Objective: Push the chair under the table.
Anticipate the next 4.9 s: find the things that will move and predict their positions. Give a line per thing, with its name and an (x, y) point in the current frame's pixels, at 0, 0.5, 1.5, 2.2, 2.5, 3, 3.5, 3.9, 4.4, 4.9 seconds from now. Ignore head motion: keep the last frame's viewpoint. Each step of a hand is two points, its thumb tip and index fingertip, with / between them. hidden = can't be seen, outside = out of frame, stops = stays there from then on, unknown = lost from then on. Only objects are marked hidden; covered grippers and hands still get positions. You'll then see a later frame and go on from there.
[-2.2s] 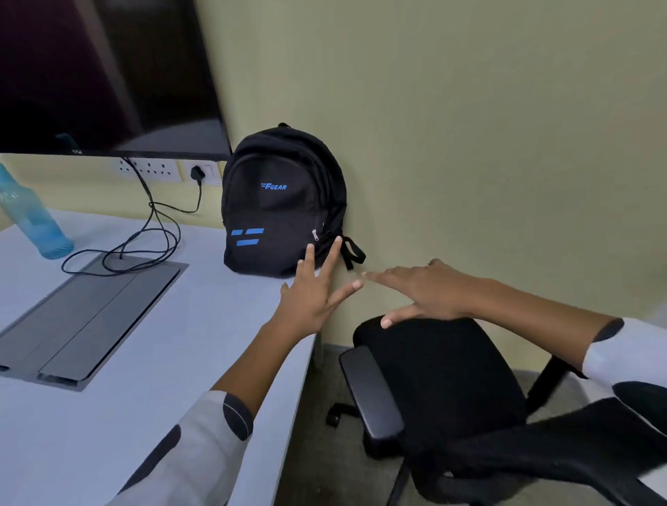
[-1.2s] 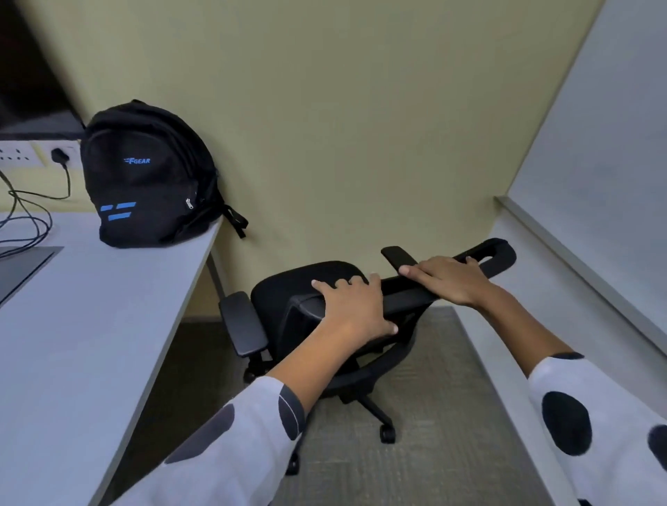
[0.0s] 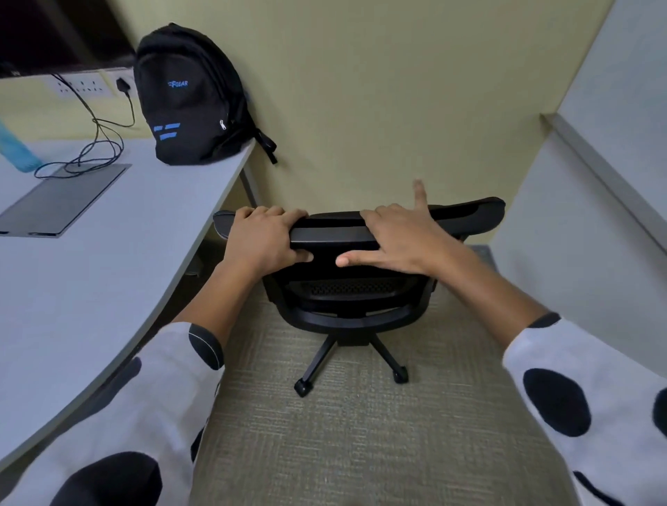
black wheeled office chair: (349, 287) (361, 308) (407, 352) (438, 367) (432, 367) (426, 359) (415, 354) (389, 347) (364, 334) (340, 315)
left hand: (314, 250)/(306, 206) (344, 303)/(324, 249) (533, 395)/(477, 347) outside/(630, 421) outside/(591, 381) (662, 360)/(565, 352) (626, 335)/(538, 335) (575, 317)/(490, 320) (520, 299)/(430, 297) (448, 254)/(369, 255)
right hand: (339, 257)/(367, 221) (415, 317)/(426, 252) (613, 369)/(572, 304) outside/(646, 309) outside/(621, 294) (660, 291)/(592, 267) (612, 273)/(561, 252) (553, 260)/(522, 243) (500, 252)/(469, 227) (440, 224)/(413, 200)

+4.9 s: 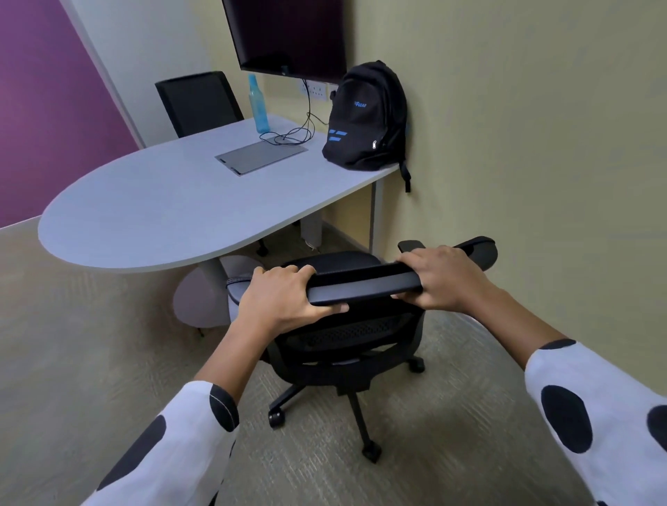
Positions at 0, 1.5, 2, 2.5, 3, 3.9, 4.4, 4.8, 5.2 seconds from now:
black wheeled office chair: (344, 334) (403, 212) (392, 195) (390, 192) (387, 188) (348, 179) (337, 180) (341, 183) (349, 181)
left hand: (347, 305)/(314, 273) (403, 191)/(364, 189) (391, 174)/(356, 177) (391, 170)/(357, 174) (385, 165)/(351, 170) (344, 153)/(319, 159) (326, 154)/(305, 158) (339, 155)/(313, 161) (350, 151)/(321, 159)
right hand: (392, 290)/(393, 258) (419, 188)/(406, 170) (407, 174)/(394, 158) (406, 171)/(392, 157) (399, 168)/(387, 155) (360, 156)/(355, 146) (347, 158)/(346, 149) (361, 154)/(351, 144) (367, 150)/(357, 141)

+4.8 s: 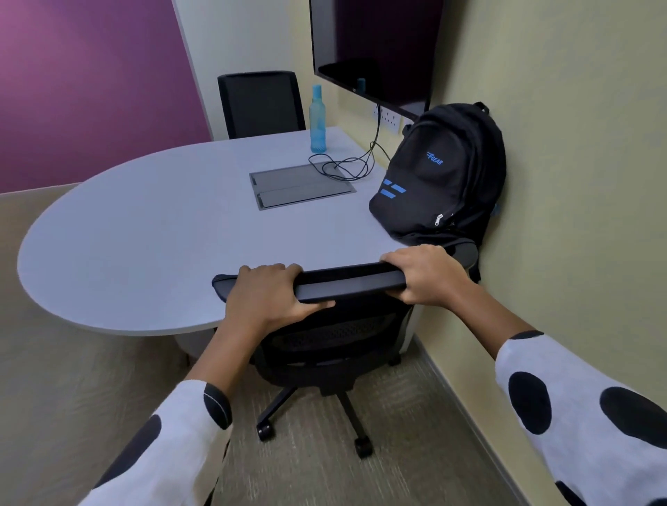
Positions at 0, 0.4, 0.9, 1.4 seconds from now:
black wheeled office chair: (331, 336) (348, 333) (381, 325) (403, 329)
left hand: (333, 302)/(301, 278) (357, 296)/(316, 277) (388, 290)/(339, 271) (397, 293)/(345, 247)
right hand: (386, 286)/(378, 259) (401, 279)/(391, 252) (422, 271)/(407, 243) (441, 264)/(414, 226)

